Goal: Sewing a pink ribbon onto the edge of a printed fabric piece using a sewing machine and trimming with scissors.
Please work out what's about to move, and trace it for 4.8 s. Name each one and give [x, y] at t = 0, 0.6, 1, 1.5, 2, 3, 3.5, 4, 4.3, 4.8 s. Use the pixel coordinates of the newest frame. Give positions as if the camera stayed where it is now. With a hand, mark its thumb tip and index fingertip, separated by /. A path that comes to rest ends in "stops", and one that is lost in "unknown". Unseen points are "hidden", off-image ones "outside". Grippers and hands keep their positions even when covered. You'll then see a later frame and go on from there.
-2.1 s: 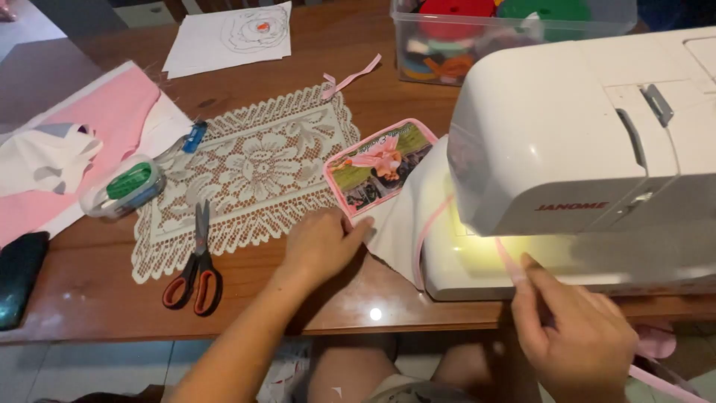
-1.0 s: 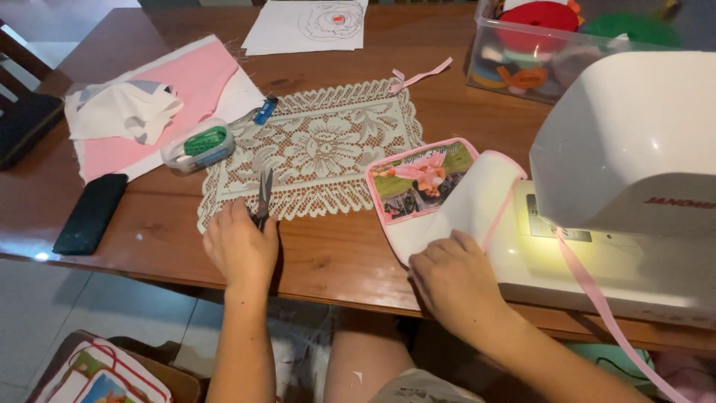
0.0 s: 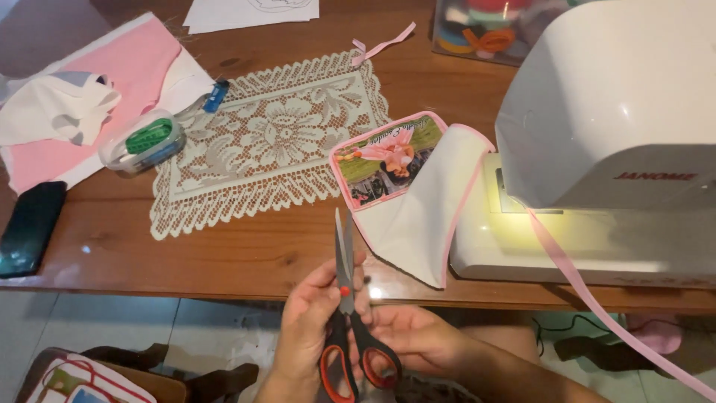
black and red scissors: [347, 305] [367, 263] [411, 263] [440, 268] [428, 277] [396, 307] [376, 297] [338, 330] [274, 270] [232, 227]
white fabric piece with printed picture: [409, 196] [409, 196] [409, 196] [409, 196] [409, 196] [398, 204] stops
left hand: [340, 288]/[362, 258] [360, 267]/[369, 255] [343, 283]/[342, 280] [349, 298]/[349, 303] [388, 282]/[353, 256] [337, 276]/[343, 278] [342, 284]/[352, 288] [331, 359]/[303, 307] [287, 259]/[297, 248] [242, 207]/[219, 205]
right hand: [376, 340]/[349, 338] [404, 288]/[407, 254] [433, 289]/[419, 260] [424, 290]/[437, 278] [415, 302]/[427, 279] [410, 348]/[437, 357] [384, 337]/[408, 344] [384, 349]/[387, 337] [363, 332]/[347, 311] [461, 306]/[460, 299]

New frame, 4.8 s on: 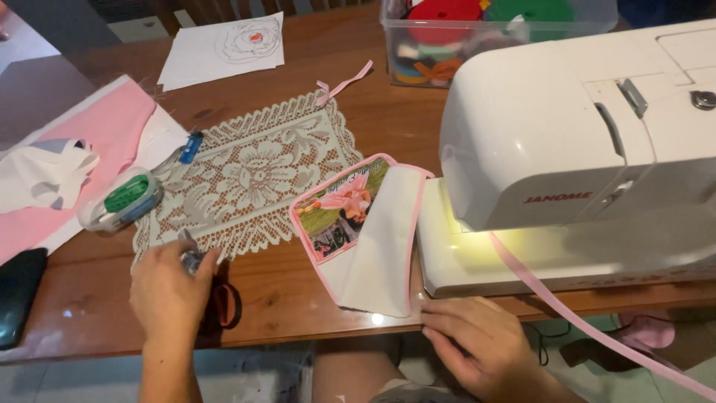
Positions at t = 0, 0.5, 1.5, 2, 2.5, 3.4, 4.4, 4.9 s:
black and red scissors: [201, 274] [227, 225] stops
white fabric piece with printed picture: [365, 233] [358, 233] [287, 244] stops
long pink ribbon: [531, 280] [513, 262] [604, 347] [613, 338] [617, 339] [619, 335] [608, 331] [609, 333]
left hand: [217, 251]/[194, 251] [286, 211]/[292, 179] [493, 280]/[512, 239] [506, 297]/[513, 244] [511, 300]/[514, 241] [506, 307]/[506, 239] [484, 289]/[474, 243] [489, 283]/[476, 242]
right hand: [425, 329]/[423, 322] [497, 253]/[510, 247] [506, 301]/[511, 270] [513, 303]/[515, 279] [517, 296]/[519, 274] [512, 285]/[513, 255] [516, 276]/[514, 289] [516, 273]/[519, 290]

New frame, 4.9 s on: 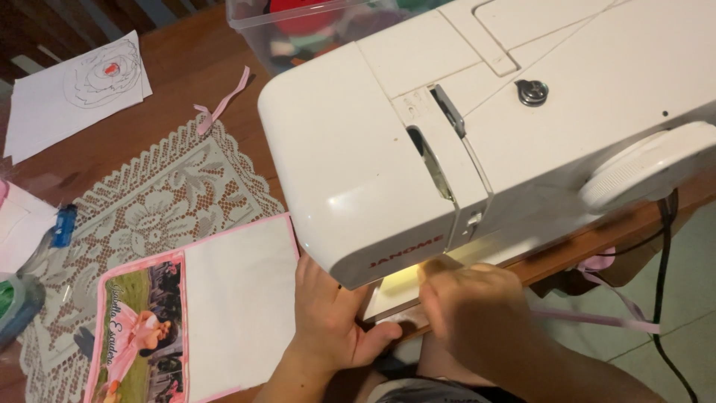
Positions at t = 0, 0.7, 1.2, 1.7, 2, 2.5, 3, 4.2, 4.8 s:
white fabric piece with printed picture: [192, 319] [192, 319] [192, 319] [192, 319] [192, 319] [192, 319] [187, 322] [260, 352] [343, 349]
long pink ribbon: [543, 315] [536, 330] [544, 329] [544, 324] [544, 319] [539, 317] [538, 319] [551, 337] [489, 321]
left hand: [395, 329]/[382, 270] [402, 332]/[408, 257] [409, 330]/[414, 243] [413, 331]/[414, 245] [417, 330]/[409, 265] [417, 331]/[409, 255] [278, 245]/[285, 221] outside [182, 315]/[193, 314]
right hand: [438, 280]/[445, 300] [428, 317]/[420, 282] [424, 310]/[424, 283] [431, 304]/[418, 273] [435, 299]/[420, 264] [438, 296]/[416, 260] [427, 285]/[424, 280] [436, 279]/[423, 261] [390, 359]/[404, 303]

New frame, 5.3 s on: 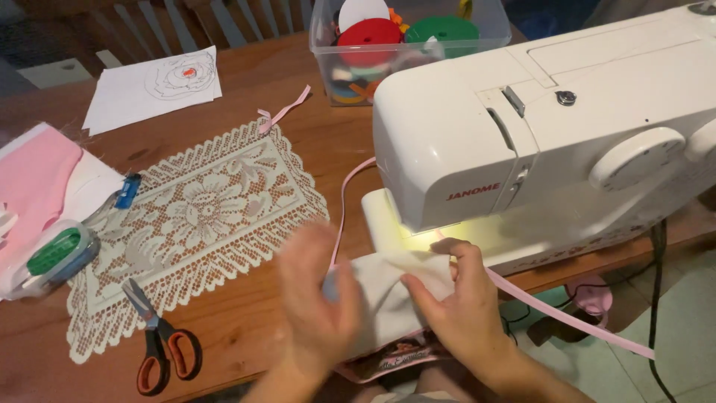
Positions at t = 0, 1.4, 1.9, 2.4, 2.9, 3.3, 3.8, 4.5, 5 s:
white fabric piece with printed picture: [386, 308] [409, 302] [421, 289] [431, 286] [434, 286] [425, 294] [397, 286] [341, 279] [337, 276]
long pink ribbon: [515, 291] [555, 308] [556, 309] [560, 314] [561, 306] [559, 303] [549, 308] [456, 254] [450, 257]
left hand: [339, 265]/[331, 236] [448, 281]/[448, 241] [453, 275]/[454, 234] [454, 276]/[455, 228] [456, 275]/[455, 229] [452, 285]/[444, 237] [445, 294]/[434, 252] [431, 296]/[420, 258] [426, 274]/[417, 271]
right hand: [408, 280]/[441, 246] [467, 298]/[461, 266] [459, 291]/[464, 267] [462, 298]/[457, 268] [467, 290]/[457, 255] [459, 282]/[457, 248] [457, 276]/[452, 264] [473, 273]/[478, 280] [463, 273]/[458, 255]

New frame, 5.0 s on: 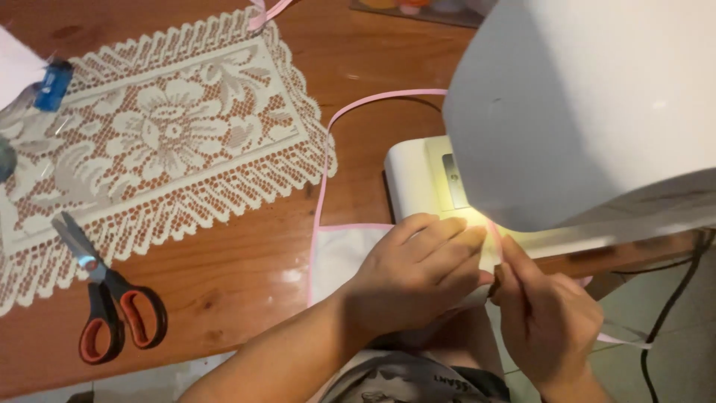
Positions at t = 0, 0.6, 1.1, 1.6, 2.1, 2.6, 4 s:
white fabric piece with printed picture: [364, 263] [412, 277] [442, 284] [449, 279] [435, 274] [415, 267] [401, 280]
long pink ribbon: [497, 241] [635, 337] [654, 337] [656, 327] [630, 320] [620, 313] [486, 222]
left hand: [491, 277]/[468, 264] [514, 305]/[499, 251] [518, 306]/[492, 254] [523, 315]/[496, 249] [521, 316]/[494, 252] [528, 301]/[502, 249] [377, 15]/[376, 25]
right hand: [511, 264]/[510, 240] [508, 290]/[507, 251] [531, 287]/[529, 247] [534, 268]/[531, 233] [524, 254]/[513, 260] [504, 248]/[509, 260] [505, 235]/[506, 246]

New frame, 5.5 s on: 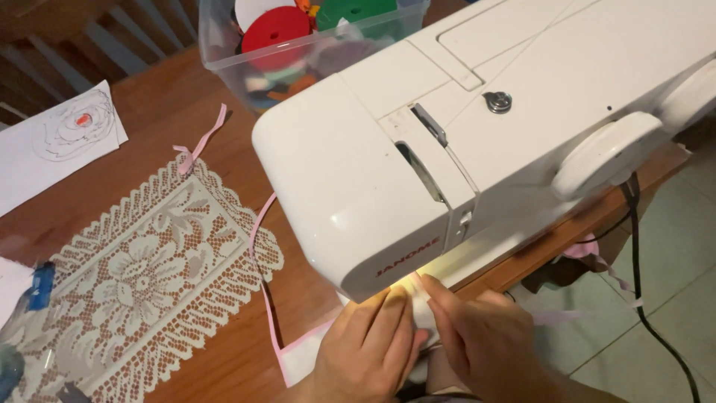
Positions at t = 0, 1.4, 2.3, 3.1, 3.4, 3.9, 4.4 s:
white fabric piece with printed picture: [347, 347] [353, 342] [330, 349] [324, 346] [363, 344] [361, 347] [342, 348]
long pink ribbon: [544, 318] [546, 306] [533, 302] [522, 312] [406, 261] [400, 264] [533, 310]
left hand: [428, 335]/[408, 308] [424, 325]/[414, 300] [421, 323]/[414, 306] [390, 341]/[377, 324] [286, 216]/[287, 210] [278, 238]/[278, 243] [414, 349]/[396, 292]
right hand: [438, 310]/[423, 282] [438, 305]/[425, 276] [419, 291]/[437, 312] [417, 273]/[438, 303] [418, 269]/[417, 254] [412, 269]/[410, 254] [428, 278]/[424, 265]

